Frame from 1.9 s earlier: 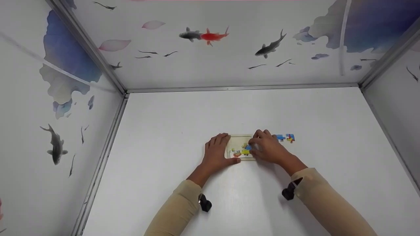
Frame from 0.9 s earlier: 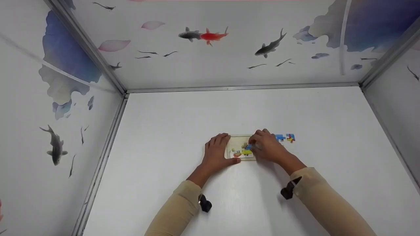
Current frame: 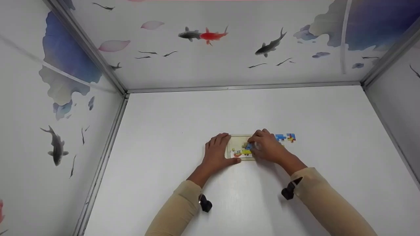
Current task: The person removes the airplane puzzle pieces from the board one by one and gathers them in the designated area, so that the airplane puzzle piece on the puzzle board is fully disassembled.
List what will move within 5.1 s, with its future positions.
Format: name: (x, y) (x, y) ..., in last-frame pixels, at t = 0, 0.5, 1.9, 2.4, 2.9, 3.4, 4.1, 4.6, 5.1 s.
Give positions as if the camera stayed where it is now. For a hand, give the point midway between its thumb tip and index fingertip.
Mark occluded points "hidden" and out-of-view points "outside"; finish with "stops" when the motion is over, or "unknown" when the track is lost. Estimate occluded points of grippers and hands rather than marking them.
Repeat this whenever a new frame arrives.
blue and yellow puzzle piece: (248, 146) (250, 145) (292, 148) stops
right hand: (251, 147) (253, 146) (297, 148) (295, 146) (266, 143) (240, 150) (234, 153) stops

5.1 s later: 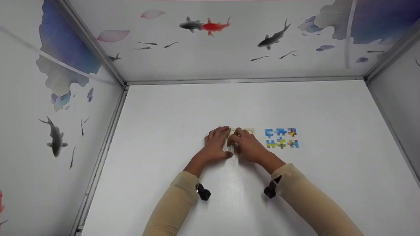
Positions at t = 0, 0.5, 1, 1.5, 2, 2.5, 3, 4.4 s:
white corner puzzle piece with red mark: (234, 147) (234, 147) (234, 147) (239, 147) (263, 152) (273, 157) (272, 157) hidden
right hand: (235, 147) (234, 148) (234, 147) (241, 148) (264, 154) (274, 161) (273, 161) (245, 150)

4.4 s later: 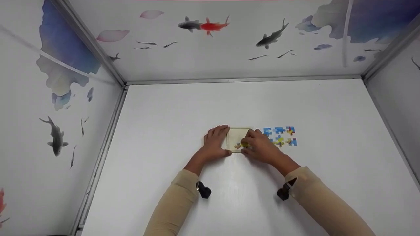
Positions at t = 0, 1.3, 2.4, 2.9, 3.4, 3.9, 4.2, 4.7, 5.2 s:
white and yellow edge puzzle piece: (240, 146) (240, 145) (263, 148) (275, 149) (280, 154) (280, 154) (280, 154) (279, 153) hidden
right hand: (244, 148) (244, 148) (268, 149) (282, 152) (285, 157) (286, 157) (285, 159) (284, 157) (260, 148)

